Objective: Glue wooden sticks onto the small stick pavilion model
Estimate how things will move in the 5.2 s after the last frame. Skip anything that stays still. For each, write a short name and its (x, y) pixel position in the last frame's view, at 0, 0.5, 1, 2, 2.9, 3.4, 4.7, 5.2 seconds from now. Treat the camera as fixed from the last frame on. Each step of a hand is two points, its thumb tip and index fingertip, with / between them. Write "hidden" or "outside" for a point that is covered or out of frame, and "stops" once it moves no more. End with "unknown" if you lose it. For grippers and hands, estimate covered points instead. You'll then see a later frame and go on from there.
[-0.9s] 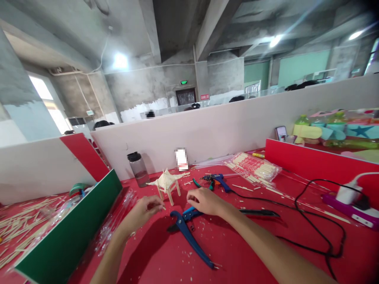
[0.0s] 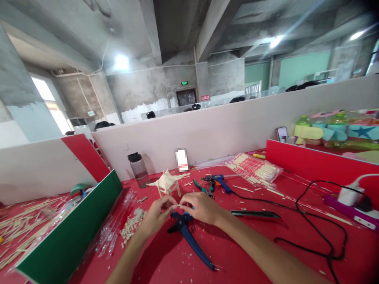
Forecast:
wooden stick pavilion model: (167, 183) (167, 183) (167, 185) (173, 185) stops
short wooden stick piece: (177, 206) (157, 201) (160, 198) (167, 201) stops
left hand: (177, 205)/(176, 209) (161, 200)/(158, 204) (164, 196)/(165, 198) (171, 199)/(172, 200) (172, 199)/(173, 199) (172, 199)/(172, 200) (169, 201)/(166, 208) (172, 201)/(169, 208)
right hand: (180, 207)/(181, 208) (182, 204)/(181, 206) (182, 204)/(180, 205) (181, 195)/(180, 198) (180, 195)/(180, 199) (178, 195)/(180, 198) (180, 197)/(180, 196) (193, 207)/(190, 207)

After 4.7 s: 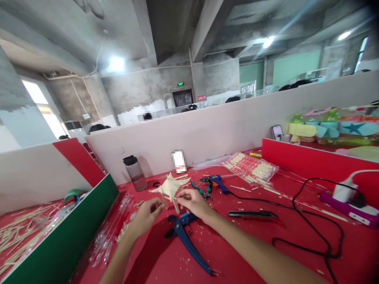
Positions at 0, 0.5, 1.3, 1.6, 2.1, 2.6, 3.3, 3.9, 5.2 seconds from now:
light blue marker pen: (185, 215) (185, 215) (187, 182) (187, 185) (193, 183) (189, 190) stops
short wooden stick piece: (163, 206) (164, 206) (169, 206) (174, 205) (175, 200) stops
left hand: (166, 204)/(163, 211) (169, 204)/(166, 212) (174, 205)/(174, 210) (179, 207)/(179, 206) (178, 204)/(179, 202) (180, 202)/(180, 202) stops
right hand: (177, 200)/(177, 199) (191, 209)/(187, 210) (187, 188)/(184, 189) (186, 188)/(184, 190) (188, 180)/(190, 183) (183, 191)/(183, 192) (182, 194)/(182, 194) (183, 193)/(183, 193) (184, 191)/(184, 192)

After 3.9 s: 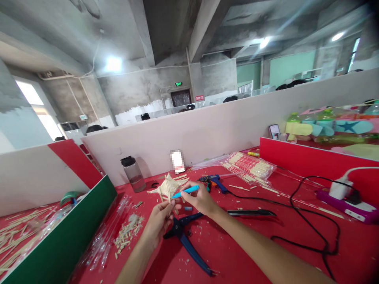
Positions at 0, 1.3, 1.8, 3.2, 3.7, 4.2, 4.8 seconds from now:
light blue marker pen: (187, 192) (187, 190) (186, 192) (191, 201) (192, 204) (193, 209) (195, 198)
translucent blue pen cap: (188, 208) (188, 208) (188, 208) (188, 208) (185, 223) (188, 225) (179, 214)
short wooden stick piece: (172, 200) (172, 200) (172, 201) (170, 212) hidden hidden hidden
left hand: (178, 201)/(179, 205) (178, 201)/(178, 203) (178, 201)/(179, 204) (175, 209)/(172, 223) (187, 229)/(185, 233) (191, 228)/(188, 233) (181, 215)/(181, 219)
right hand: (182, 193)/(182, 194) (183, 192)/(183, 193) (182, 194)/(181, 194) (189, 209)/(186, 204) (190, 229)/(191, 217) (193, 235)/(193, 220) (190, 200)/(187, 205)

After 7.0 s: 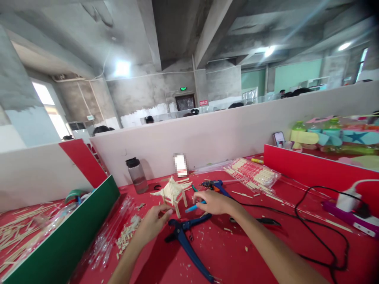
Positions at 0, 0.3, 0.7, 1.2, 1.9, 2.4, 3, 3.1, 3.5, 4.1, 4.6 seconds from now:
light blue marker pen: (197, 206) (194, 203) hidden hidden hidden (210, 209) stops
translucent blue pen cap: (188, 210) (190, 202) hidden hidden hidden hidden hidden hidden hidden hidden (189, 203)
short wooden stick piece: (171, 211) (176, 212) (176, 204) (176, 204) (177, 207) (175, 208) (177, 208) (176, 208) (177, 208) (172, 209) (166, 210)
left hand: (176, 209)/(176, 216) (177, 213)/(181, 212) (177, 214)/(183, 212) (178, 214)/(185, 214) (173, 209)/(176, 201) (175, 209)/(177, 206) (177, 209)/(178, 206) (178, 209)/(178, 206) (178, 211)/(178, 206) (173, 212)/(175, 211) (165, 212)/(169, 211)
right hand: (198, 205)/(194, 205) (198, 202)/(196, 201) (178, 205)/(177, 205) (178, 202)/(176, 206) (180, 207)/(178, 211) (176, 210)/(176, 213) (175, 211)/(179, 215) (175, 212)/(178, 216) (176, 210)/(177, 214) (178, 227)/(178, 218) (188, 246)/(188, 225)

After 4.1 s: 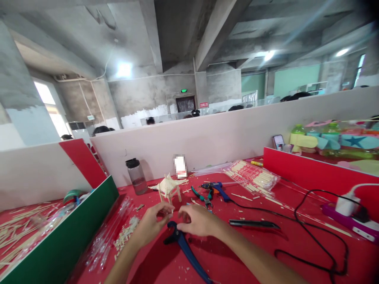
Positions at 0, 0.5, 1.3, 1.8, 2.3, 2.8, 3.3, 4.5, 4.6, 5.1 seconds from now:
dark blue pipe cutter: (182, 240) (183, 237) (179, 212) (179, 213) (176, 216) stops
short wooden stick piece: (172, 211) (166, 212) (159, 201) (160, 204) (161, 211) (159, 211) stops
left hand: (173, 214)/(175, 212) (165, 214)/(169, 213) (157, 204)/(160, 200) (159, 206)/(162, 202) (162, 212)/(164, 210) (160, 212)/(163, 208) (159, 215)/(161, 212) stops
right hand: (177, 229)/(178, 220) (188, 248)/(187, 227) (182, 211)/(182, 219) (181, 213)/(182, 223) (180, 218)/(180, 225) (180, 217)/(183, 226) (180, 219)/(180, 224) (180, 218)/(184, 227) (179, 218)/(183, 226) (179, 217)/(178, 224)

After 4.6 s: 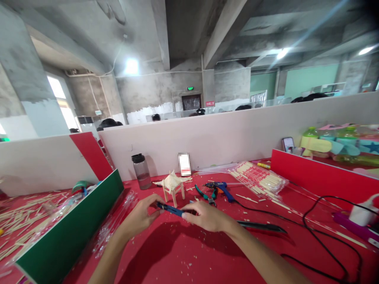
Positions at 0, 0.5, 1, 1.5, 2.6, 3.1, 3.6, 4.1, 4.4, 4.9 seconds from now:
dark blue pipe cutter: (178, 212) (178, 211) (178, 211) (178, 212) (176, 214) (176, 214) (178, 214) (178, 219) (179, 218) (181, 227)
left hand: (163, 209)/(164, 206) (162, 208)/(164, 206) (162, 209)/(164, 206) (162, 209)/(163, 206) (162, 212)/(165, 211) (163, 213)/(165, 212) (165, 213)/(169, 211) (162, 217)/(163, 219) (161, 214)/(163, 215) (163, 217)/(165, 217)
right hand: (183, 215)/(186, 222) (182, 213)/(182, 220) (182, 213)/(186, 222) (182, 213)/(183, 220) (182, 212)/(185, 221) (181, 209)/(186, 220) (183, 209)/(189, 218) (179, 217)/(187, 216) (179, 219)/(189, 214) (179, 231)/(187, 213)

